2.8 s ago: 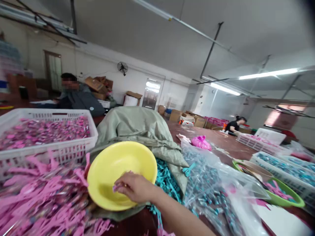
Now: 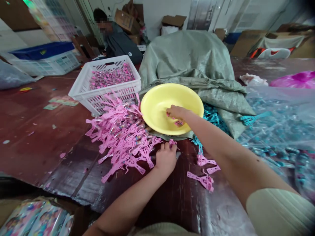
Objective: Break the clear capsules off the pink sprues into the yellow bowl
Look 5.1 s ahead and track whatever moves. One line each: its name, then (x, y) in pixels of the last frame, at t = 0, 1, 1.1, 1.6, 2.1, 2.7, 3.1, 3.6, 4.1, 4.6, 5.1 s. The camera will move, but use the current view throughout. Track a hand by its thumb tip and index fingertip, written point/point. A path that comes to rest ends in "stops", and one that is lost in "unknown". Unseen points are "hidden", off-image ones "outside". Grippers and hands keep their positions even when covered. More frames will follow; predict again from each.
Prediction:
pink plastic sprue: (172, 144) (176, 167) (176, 168) (172, 164) (162, 157) (173, 170) (131, 122) hidden hidden hidden hidden
pink plastic sprue: (202, 180) (202, 180) (202, 180) (202, 180) (202, 180) (202, 180) (202, 180) (207, 177) (165, 164) (163, 162) (166, 164)
clear capsule: hidden (183, 161) (183, 162) (177, 163) (165, 145) (182, 161) (143, 119) hidden hidden hidden hidden
clear capsule: hidden hidden hidden hidden (173, 121) (187, 171) hidden hidden hidden hidden hidden
clear capsule: hidden hidden hidden hidden hidden hidden hidden hidden (169, 121) (168, 155) (172, 160)
left hand: (175, 152)/(175, 148) (175, 169)/(180, 170) (174, 169)/(180, 169) (164, 166)/(169, 162) (168, 161)/(166, 158) (176, 173)/(173, 173) (133, 130)/(125, 125) (214, 187)/(216, 181) (169, 167)/(169, 163) (161, 165)/(164, 172) (157, 171)/(164, 167)

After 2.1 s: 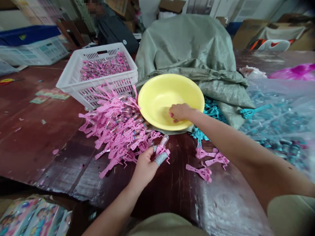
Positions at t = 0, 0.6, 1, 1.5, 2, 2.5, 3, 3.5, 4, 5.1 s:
pink plastic sprue: (162, 152) (174, 164) (128, 116) hidden hidden hidden hidden hidden hidden hidden
pink plastic sprue: (201, 172) (201, 172) (201, 172) (205, 170) (164, 158) (163, 157) (165, 159) (154, 156) (159, 163) (136, 124)
pink plastic sprue: (219, 159) (219, 159) (219, 159) (219, 159) (219, 159) (219, 159) (219, 159) (219, 159) hidden (183, 164)
clear capsule: (164, 140) (183, 155) (141, 113) hidden hidden hidden hidden hidden hidden hidden
clear capsule: (172, 115) (187, 166) hidden hidden hidden hidden hidden hidden hidden hidden
clear capsule: hidden hidden hidden hidden (168, 115) (169, 150) (173, 155) (156, 145) (160, 150) hidden
clear capsule: hidden hidden hidden hidden hidden hidden hidden (166, 121) (172, 161) hidden
left hand: (168, 156)/(166, 152) (176, 167)/(173, 168) (130, 125)/(122, 119) (212, 179)/(214, 174) (169, 161)/(168, 158) (161, 160)/(164, 167) (157, 166)/(164, 162) (160, 163)/(159, 158) (165, 170)/(163, 167) (143, 128)/(138, 117)
right hand: (170, 117)/(173, 116) (186, 171)/(179, 166) (200, 159)/(194, 142) (209, 130)/(205, 121) (171, 118)/(169, 118) (173, 157)/(163, 149) (171, 163)/(168, 155) (166, 123)/(168, 121) (175, 170)/(166, 160) (186, 168)/(184, 157)

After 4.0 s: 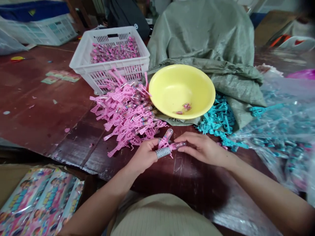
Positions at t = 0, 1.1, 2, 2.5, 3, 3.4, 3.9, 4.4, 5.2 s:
pink plastic sprue: (166, 146) (148, 108) hidden hidden hidden hidden hidden hidden hidden
pink plastic sprue: hidden (186, 151) (173, 148) (174, 145) (176, 150) (180, 160) (177, 164) (173, 159) (171, 161)
clear capsule: hidden hidden hidden (183, 98) (183, 147) (185, 158) (184, 159) (175, 149) (180, 154)
clear capsule: hidden hidden hidden hidden hidden hidden (196, 156) (191, 158) (183, 164)
left hand: (172, 151)/(169, 150) (155, 111)/(151, 100) (171, 151)/(174, 143) (174, 146)/(174, 148) (174, 153)/(175, 154) (171, 162)/(177, 161) (176, 165)/(178, 166) (180, 164)/(178, 160) (176, 167)/(177, 160)
right hand: (182, 152)/(174, 143) (189, 155)/(188, 146) (178, 113)/(174, 114) (185, 104)/(183, 103) (184, 153)/(175, 147) (185, 157)/(180, 150) (190, 161)/(186, 154) (189, 163)/(185, 155) (182, 170)/(178, 162)

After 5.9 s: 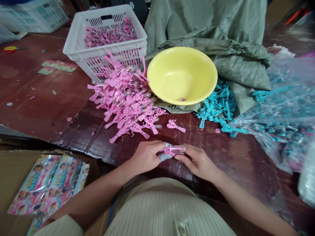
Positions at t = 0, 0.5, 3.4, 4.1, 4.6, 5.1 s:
pink plastic sprue: (168, 151) (163, 148) (183, 106) hidden hidden hidden
pink plastic sprue: (175, 125) (175, 125) (175, 125) (175, 125) (170, 138) (176, 143)
clear capsule: (179, 149) (173, 143) hidden hidden hidden hidden
clear capsule: hidden hidden hidden (186, 121) (192, 123) (191, 143)
clear capsule: hidden hidden hidden hidden (198, 127) (202, 148)
left hand: (168, 154)/(168, 152) (164, 153)/(165, 146) (188, 109)/(192, 108) (111, 13)/outside (169, 139)/(171, 138) (174, 147)/(167, 143)
right hand: (178, 158)/(173, 153) (174, 157)/(173, 152) (196, 106)/(188, 102) (183, 132)/(184, 123) (190, 126)/(192, 119) (188, 149)/(187, 139)

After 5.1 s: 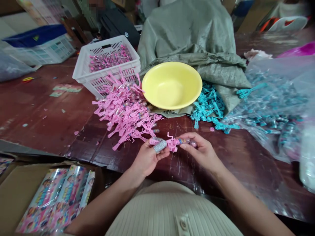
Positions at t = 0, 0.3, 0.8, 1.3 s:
pink plastic sprue: (171, 144) (171, 179) outside outside
clear capsule: (183, 141) (182, 158) (171, 169) (157, 164)
clear capsule: (193, 144) (192, 158) (184, 166) (175, 174)
left hand: (167, 144)/(162, 144) (171, 169)/(171, 161) (165, 182)/(166, 175) (164, 188)/(160, 176)
right hand: (181, 146)/(180, 137) (181, 164)/(176, 155) (173, 178)/(177, 175) (172, 186)/(166, 167)

